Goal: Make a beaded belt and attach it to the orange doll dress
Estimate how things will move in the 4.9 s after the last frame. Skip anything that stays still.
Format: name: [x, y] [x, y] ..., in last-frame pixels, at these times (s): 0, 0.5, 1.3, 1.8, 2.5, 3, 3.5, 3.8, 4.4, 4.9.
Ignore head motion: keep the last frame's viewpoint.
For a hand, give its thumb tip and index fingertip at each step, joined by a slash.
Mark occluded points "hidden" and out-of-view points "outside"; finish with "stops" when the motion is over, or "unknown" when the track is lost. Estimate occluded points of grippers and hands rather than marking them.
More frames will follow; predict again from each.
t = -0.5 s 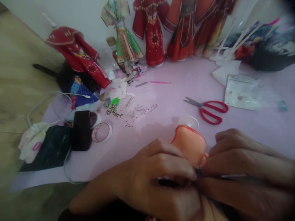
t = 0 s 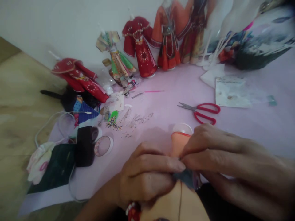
orange doll dress with beaded belt on a mannequin: [180, 184] [169, 126] [163, 106] [157, 112] [157, 113] [160, 114] [161, 113] [161, 111] [161, 113] [160, 116]
left hand: [183, 212]/[176, 191] [163, 128]/[149, 109] [163, 100]/[152, 91] [160, 102]/[150, 89] [160, 106]/[149, 91] [163, 108]/[153, 93] [152, 105]/[149, 97] [154, 104]/[150, 97] [150, 103]/[147, 100] [150, 106]/[145, 101]
right hand: [204, 181]/[179, 174] [193, 115]/[175, 111] [176, 113]/[167, 89] [170, 109]/[161, 89] [160, 103]/[157, 77] [164, 104]/[158, 86] [166, 102]/[159, 88] [165, 105]/[160, 97] [166, 107]/[162, 91] [165, 108]/[158, 99]

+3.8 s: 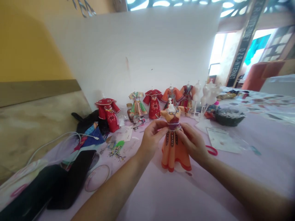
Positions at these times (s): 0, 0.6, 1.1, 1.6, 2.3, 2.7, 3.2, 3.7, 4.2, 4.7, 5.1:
left hand: [169, 128]/[167, 124] [167, 127]/[164, 126] [168, 128]/[163, 127] [170, 127]/[166, 124] [170, 126]/[171, 124] [170, 126]/[169, 125] [163, 122]/[169, 123] [168, 124]/[169, 124] [160, 120]/[168, 121] [172, 127]/[173, 123] [165, 124]/[169, 122]
right hand: [177, 131]/[172, 126] [177, 132]/[174, 123] [177, 133]/[171, 127] [174, 135]/[169, 125] [175, 135]/[175, 120] [176, 133]/[171, 123] [175, 134]/[174, 120] [174, 136]/[171, 123] [175, 135]/[173, 120] [174, 136]/[170, 124] [175, 135]/[174, 120]

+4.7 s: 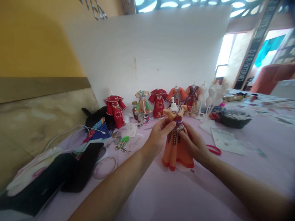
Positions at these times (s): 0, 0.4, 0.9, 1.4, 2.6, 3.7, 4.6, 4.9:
orange doll dress with beaded belt on a mannequin: [177, 134] [177, 134] [178, 134] [177, 135] [176, 134] [176, 133] [170, 129] [169, 130]
left hand: [178, 122]/[178, 119] [171, 119]/[175, 118] [175, 123]/[174, 121] [174, 124]/[173, 122] [179, 128]/[177, 124] [179, 128]/[174, 123] [161, 112]/[158, 108] [160, 112]/[158, 108]
right hand: [179, 132]/[175, 121] [180, 131]/[179, 117] [180, 131]/[178, 118] [180, 132]/[177, 121] [179, 135]/[177, 120] [190, 100]/[182, 94] [169, 97]/[174, 103] [166, 100]/[172, 105]

